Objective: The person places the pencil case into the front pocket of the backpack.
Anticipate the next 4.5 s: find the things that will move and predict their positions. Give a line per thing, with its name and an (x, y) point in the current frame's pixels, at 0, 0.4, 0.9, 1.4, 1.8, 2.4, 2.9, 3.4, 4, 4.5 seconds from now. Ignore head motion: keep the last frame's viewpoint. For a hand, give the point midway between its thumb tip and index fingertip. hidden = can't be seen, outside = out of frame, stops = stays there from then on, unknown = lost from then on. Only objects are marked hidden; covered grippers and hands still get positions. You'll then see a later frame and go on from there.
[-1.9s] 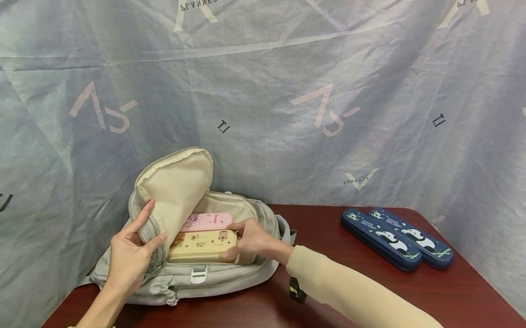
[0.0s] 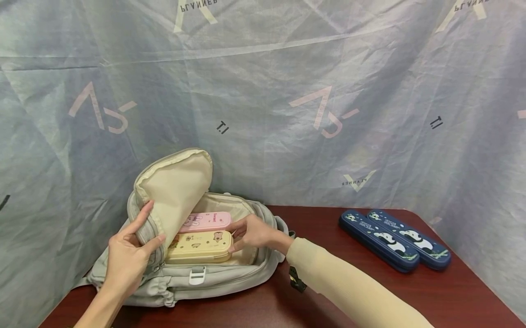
right hand: (227, 242) (224, 242) (232, 236) (263, 235) (303, 244) (355, 257) (386, 266) (402, 259) (401, 251) (400, 249)

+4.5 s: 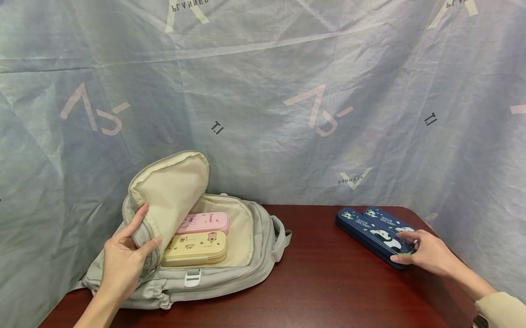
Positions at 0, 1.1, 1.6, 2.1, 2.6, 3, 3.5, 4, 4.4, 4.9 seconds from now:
blue panda pencil case: (376, 238) (369, 247) (365, 250) (363, 252) (359, 254) (355, 256) (351, 256) (350, 255) stops
right hand: (396, 246) (394, 253) (394, 256) (397, 259) (396, 260) (390, 260) (388, 257) (383, 258) (382, 258) (381, 252)

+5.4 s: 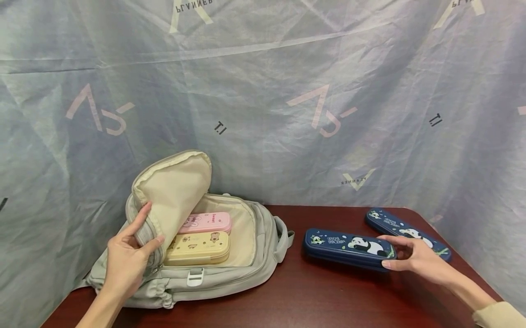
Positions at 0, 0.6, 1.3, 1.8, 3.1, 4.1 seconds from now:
blue panda pencil case: (349, 249) (342, 236) (310, 225) (286, 221) (225, 216) (207, 215)
right hand: (383, 249) (375, 238) (343, 224) (317, 219) (252, 211) (233, 209)

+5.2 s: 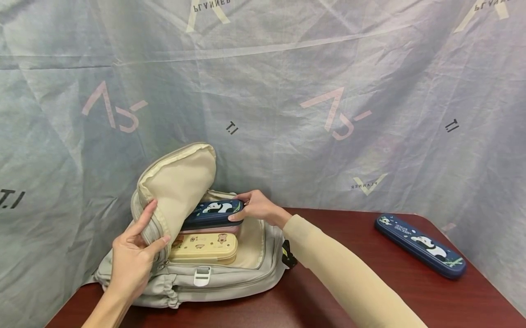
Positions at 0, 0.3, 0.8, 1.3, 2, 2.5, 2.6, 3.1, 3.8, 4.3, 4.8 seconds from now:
right hand: (230, 210) (228, 210) (225, 211) (222, 212) (227, 212) (233, 211) (237, 212) (276, 230) (348, 257) (375, 263) (409, 259)

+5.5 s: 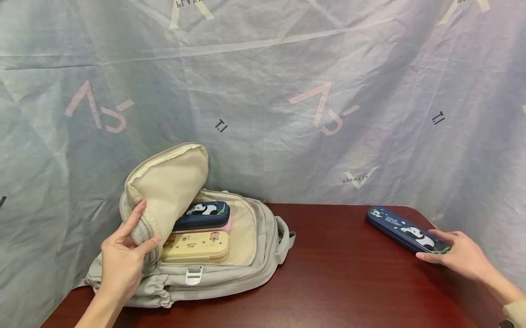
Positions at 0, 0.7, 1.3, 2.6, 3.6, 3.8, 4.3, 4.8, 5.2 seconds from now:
blue panda pencil case: (409, 234) (409, 235) (409, 235) (382, 247) (374, 251) (372, 250) (368, 251) (365, 250) (364, 249)
right hand: (428, 242) (432, 243) (432, 244) (407, 252) (405, 253) (402, 254) (400, 252) (396, 251) (394, 250)

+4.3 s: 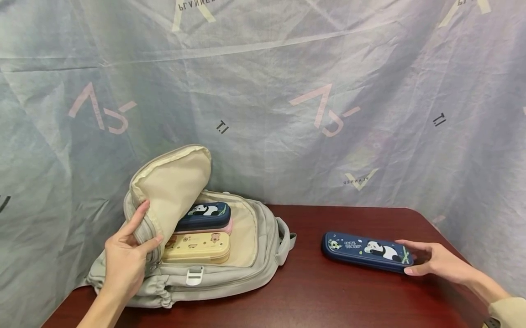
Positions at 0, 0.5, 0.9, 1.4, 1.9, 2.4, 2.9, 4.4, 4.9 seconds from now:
blue panda pencil case: (368, 252) (365, 252) (364, 250) (363, 250) (356, 239) (340, 232) (322, 228) (254, 231) (230, 233)
right hand: (401, 254) (396, 253) (395, 251) (394, 250) (388, 239) (372, 232) (354, 227) (284, 229) (261, 230)

